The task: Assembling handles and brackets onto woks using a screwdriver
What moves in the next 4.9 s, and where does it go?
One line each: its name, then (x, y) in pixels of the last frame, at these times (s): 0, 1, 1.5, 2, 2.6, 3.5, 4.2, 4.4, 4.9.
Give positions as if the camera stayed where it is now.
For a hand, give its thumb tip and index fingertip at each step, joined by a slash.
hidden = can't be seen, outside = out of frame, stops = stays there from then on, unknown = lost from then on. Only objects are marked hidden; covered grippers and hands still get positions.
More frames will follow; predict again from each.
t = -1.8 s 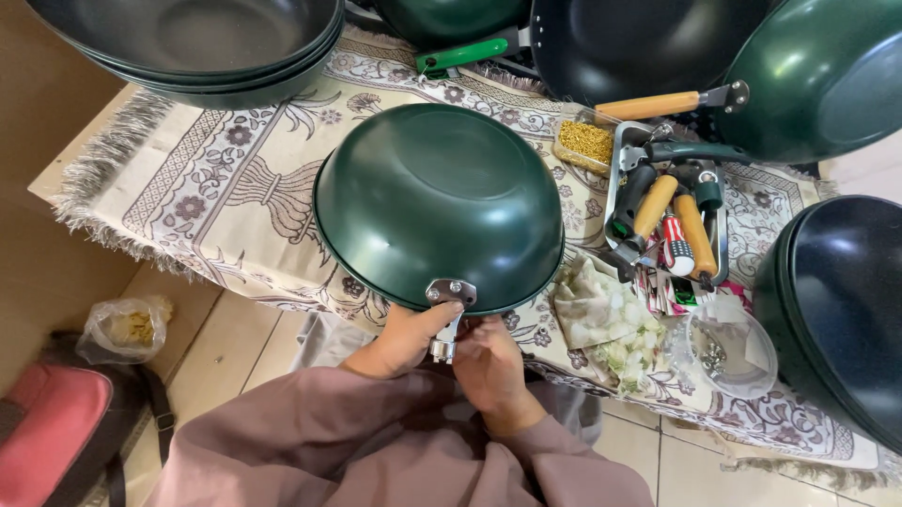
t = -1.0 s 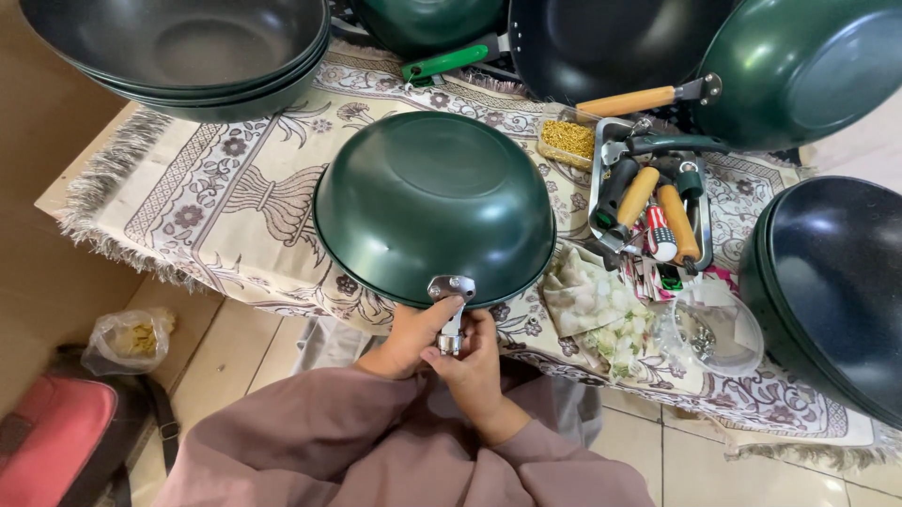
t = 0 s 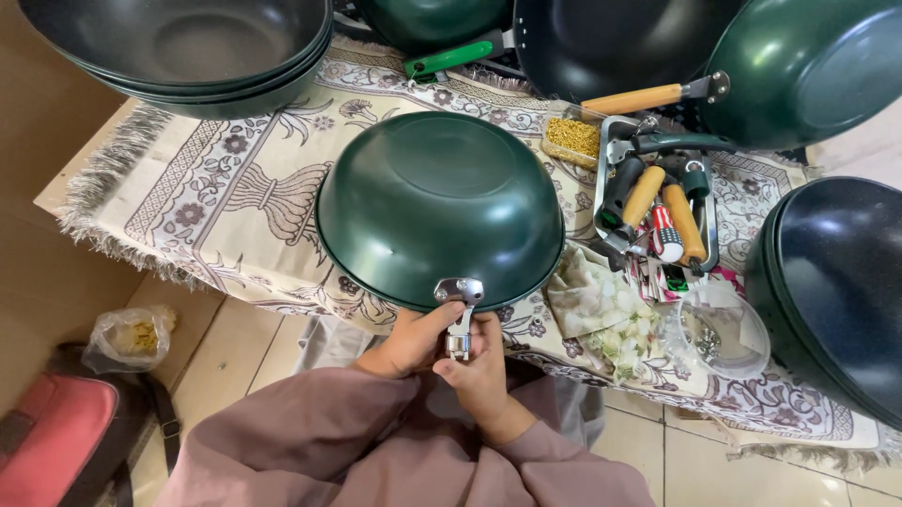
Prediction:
green wok with black interior and metal bracket: (440, 211) (443, 212) (431, 210) (427, 195) (424, 188) (421, 190) (436, 195) (442, 195) (445, 199)
left hand: (460, 307)/(462, 307) (458, 312)/(462, 326) (461, 298)/(456, 277) (447, 282)/(450, 274) (456, 278)/(456, 270) (448, 266)/(438, 251) (456, 265)/(449, 268) (469, 268)/(457, 283) (460, 284)/(451, 258)
right hand: (441, 367)/(463, 312) (448, 359)/(472, 328) (507, 326)/(491, 335) (500, 300)/(500, 289) (497, 295)/(501, 289) (459, 271)/(464, 240) (508, 355)/(512, 322) (519, 373)/(523, 339) (523, 368)/(527, 335)

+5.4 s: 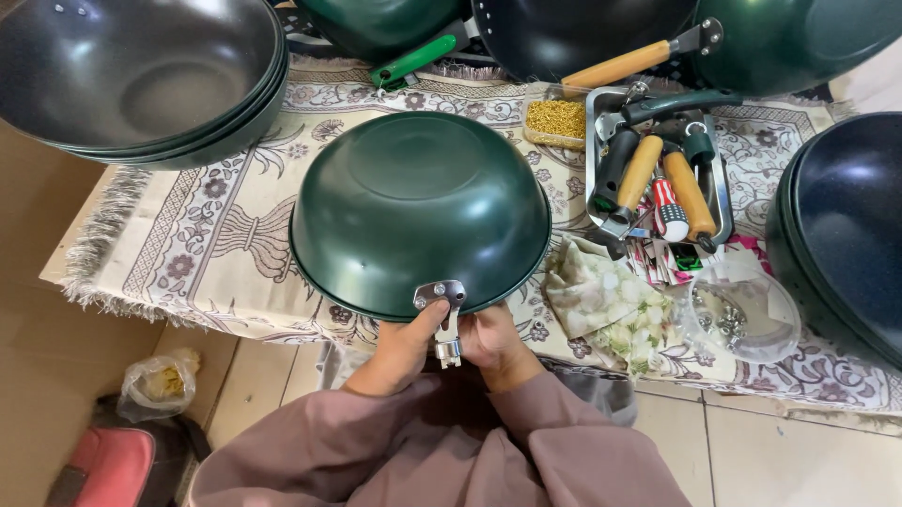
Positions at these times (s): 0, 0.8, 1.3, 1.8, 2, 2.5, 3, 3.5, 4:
green wok with black interior and metal bracket: (420, 215) (418, 217) (418, 218) (421, 211) (422, 204) (413, 199) (398, 199) stops
left hand: (449, 296)/(440, 304) (449, 295)/(438, 295) (444, 301)/(434, 292) (445, 297)/(435, 283) (458, 288)/(451, 276) (442, 287)/(434, 270) (442, 279)/(430, 259) (444, 275)/(429, 255) (443, 284)/(433, 266)
right hand: (527, 362)/(526, 327) (477, 309)/(474, 269) (474, 310)/(471, 276) (471, 291)/(477, 262) (471, 281)/(483, 265) (466, 295)/(466, 285) (542, 328)/(534, 316) (528, 330)/(522, 328) (515, 300)/(505, 295)

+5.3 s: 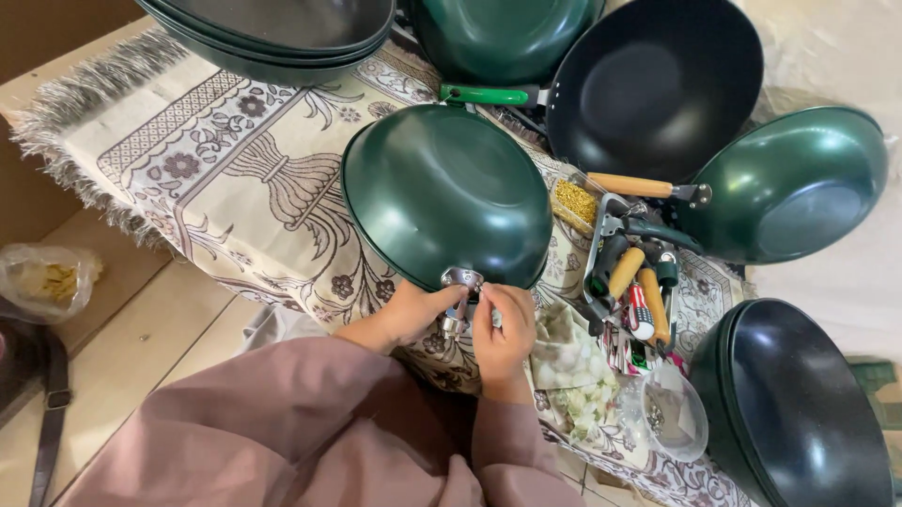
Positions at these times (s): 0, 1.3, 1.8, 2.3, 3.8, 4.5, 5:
right hand: (487, 289)/(485, 288) (481, 293)/(477, 287) (480, 291)/(482, 285) (478, 292)/(486, 285) (515, 301)/(490, 300) (501, 297)/(486, 293) (481, 293)/(482, 292)

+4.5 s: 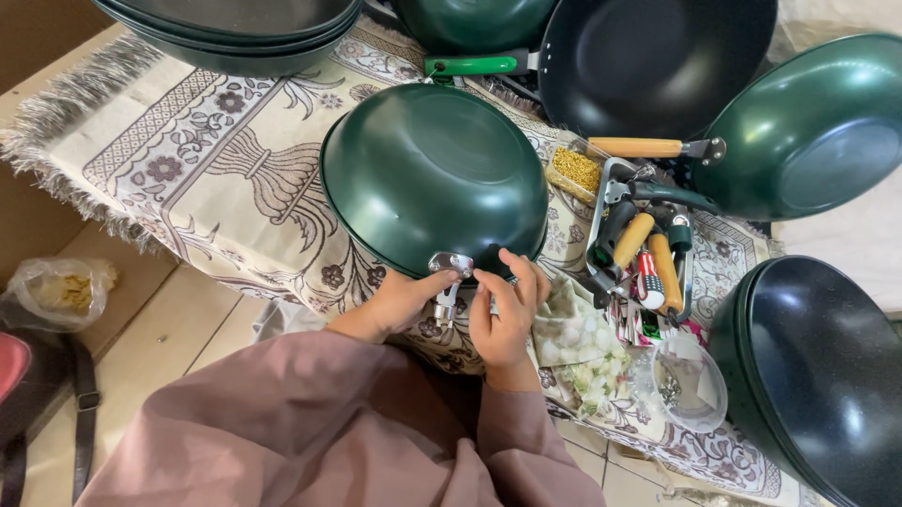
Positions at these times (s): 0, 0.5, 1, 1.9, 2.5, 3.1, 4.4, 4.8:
green wok with black interior and metal bracket: (434, 183) (435, 181) (438, 184) (446, 183) (446, 184) (444, 192) (477, 125) (430, 108)
left hand: (464, 278)/(451, 254) (470, 276)/(458, 253) (470, 275)/(461, 255) (464, 272)/(456, 251) (471, 276)/(461, 254) (462, 278)/(453, 251) (402, 236)/(373, 175) (416, 234)/(380, 185)
right hand: (489, 279)/(472, 276) (469, 276)/(470, 275) (476, 279)/(467, 276) (470, 279)/(472, 277) (470, 278)/(474, 278) (544, 306)/(544, 298) (487, 227)/(506, 168) (437, 245)/(439, 249)

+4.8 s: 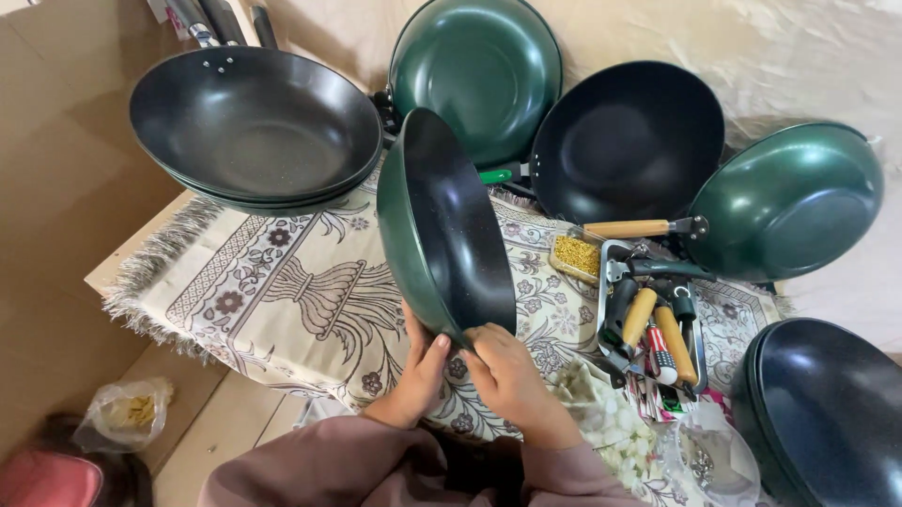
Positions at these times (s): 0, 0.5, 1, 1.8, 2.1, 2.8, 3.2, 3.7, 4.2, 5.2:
green wok with black interior and metal bracket: (447, 232) (458, 266) (461, 266) (452, 263) (461, 266) (473, 265) (479, 265) (491, 264) stops
screwdriver with American flag handle: (660, 352) (660, 352) (660, 352) (659, 339) (672, 346) (679, 393) (574, 348) (525, 342) (514, 343) (495, 337)
left hand: (444, 337)/(408, 294) (418, 364)/(406, 331) (408, 373)/(378, 330) (474, 398)/(476, 388) (456, 405)/(463, 400) (442, 408)/(447, 406) stops
right hand: (465, 351)/(467, 353) (463, 362)/(468, 369) (470, 380)/(474, 371) (656, 374)/(666, 352) (678, 368)/(687, 350) (738, 376)/(746, 365) (619, 339)/(606, 321) (548, 324)/(542, 307) (532, 326)/(529, 308) (506, 335)/(511, 305)

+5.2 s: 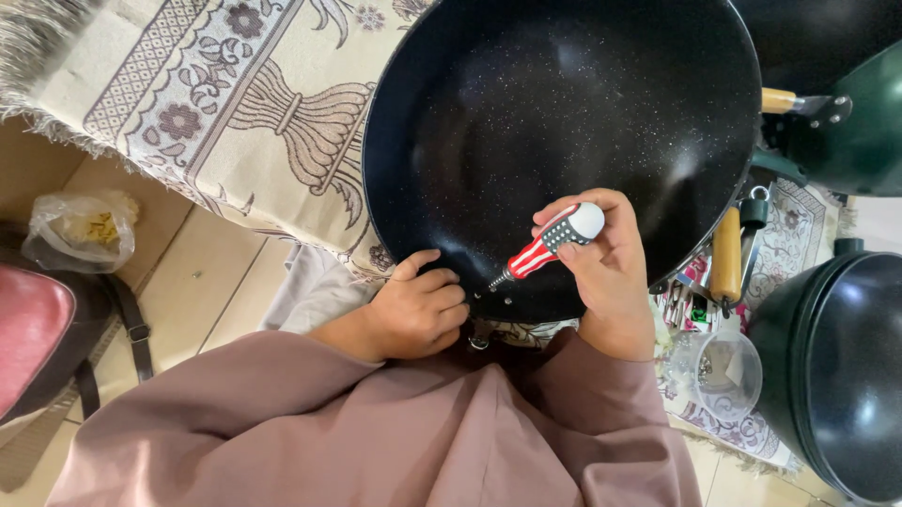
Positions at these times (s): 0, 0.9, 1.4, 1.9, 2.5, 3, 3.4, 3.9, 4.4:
screwdriver with American flag handle: (544, 245) (540, 253) (537, 256) (543, 255) (567, 264) (576, 255) (578, 254) (569, 249) (561, 246)
left hand: (465, 316)/(460, 313) (463, 320)/(457, 314) (464, 318)/(460, 313) (465, 315)/(468, 309) (468, 315)/(478, 305) stops
right hand: (563, 249)/(577, 207) (539, 260)/(589, 222) (561, 260)/(574, 208) (587, 260)/(576, 206) (612, 277)/(603, 226) (618, 261)/(612, 217) (623, 260)/(616, 216) (602, 248)/(609, 212) (618, 236)/(594, 183)

